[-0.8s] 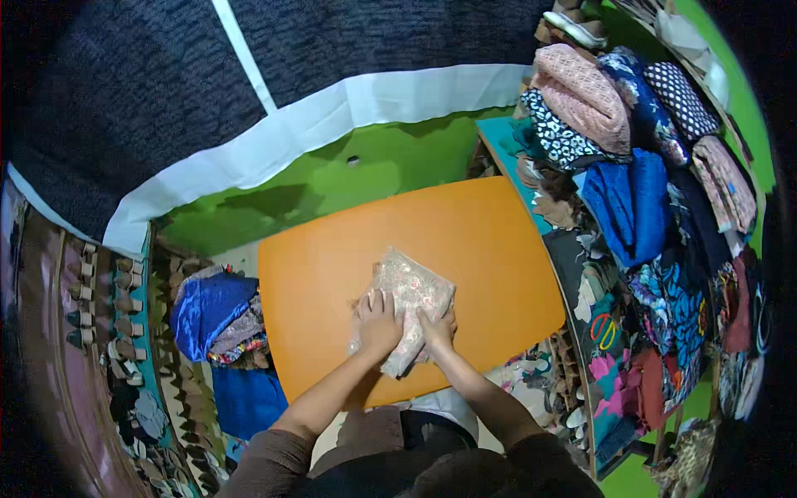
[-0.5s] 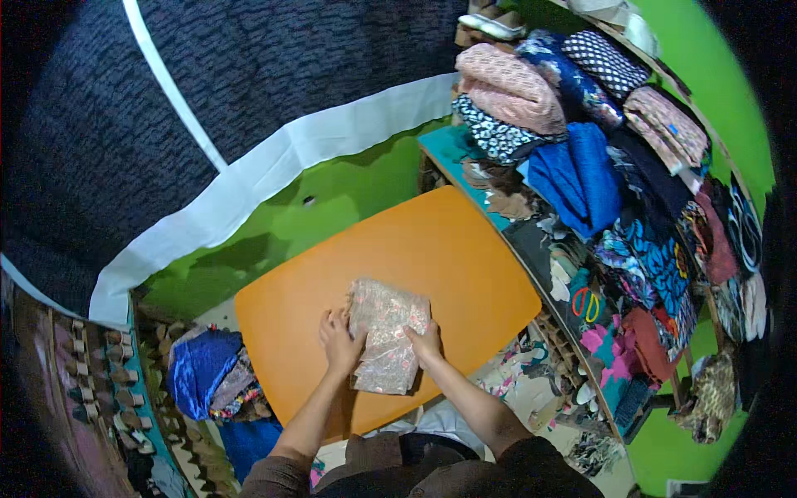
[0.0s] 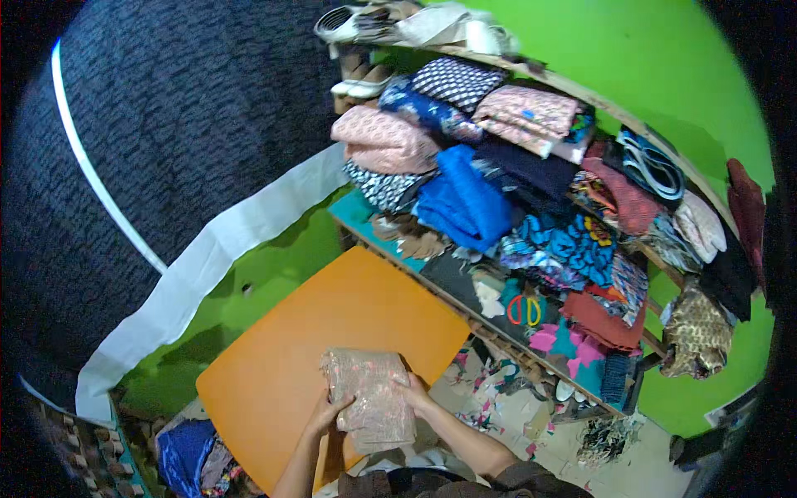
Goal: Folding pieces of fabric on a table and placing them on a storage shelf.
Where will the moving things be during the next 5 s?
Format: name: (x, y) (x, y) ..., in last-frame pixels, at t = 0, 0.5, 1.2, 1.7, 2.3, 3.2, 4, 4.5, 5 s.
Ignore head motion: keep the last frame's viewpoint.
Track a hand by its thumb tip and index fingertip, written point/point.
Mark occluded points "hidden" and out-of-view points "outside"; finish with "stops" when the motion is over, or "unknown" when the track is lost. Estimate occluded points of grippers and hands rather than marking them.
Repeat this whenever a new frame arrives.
folded beige fabric with pink flowers: (371, 396) (487, 363) (587, 347) (614, 308) (541, 131) (516, 123) (535, 115) (538, 105) (537, 99)
left hand: (354, 397)/(347, 388) (468, 365)/(457, 343) (582, 321)/(574, 310) (602, 273)/(596, 263) (505, 68)/(504, 88) (504, 87)/(501, 99) (515, 154)/(534, 97) (514, 142)/(537, 109) (520, 118)/(536, 101)
right hand: (392, 381)/(397, 371) (523, 342)/(522, 337) (622, 339)/(621, 331) (633, 332)/(639, 309) (592, 105)/(588, 112) (566, 112)/(562, 125) (571, 115)/(591, 116) (552, 154)/(533, 142) (554, 134)/(536, 119)

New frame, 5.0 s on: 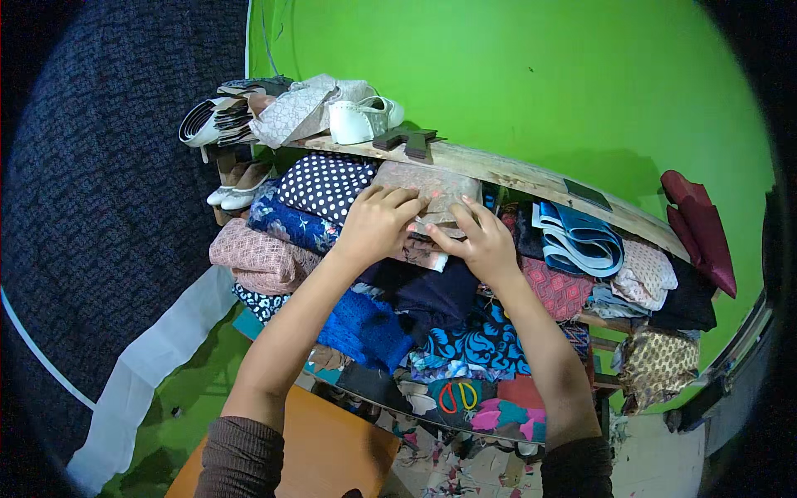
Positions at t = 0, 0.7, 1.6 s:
folded beige fabric with pink flowers: (427, 197) (422, 186) (421, 181)
left hand: (409, 224)/(426, 199) (407, 222)/(414, 199) (410, 238)/(410, 199)
right hand: (455, 235)/(428, 227) (455, 228)/(443, 206) (430, 238)/(442, 198)

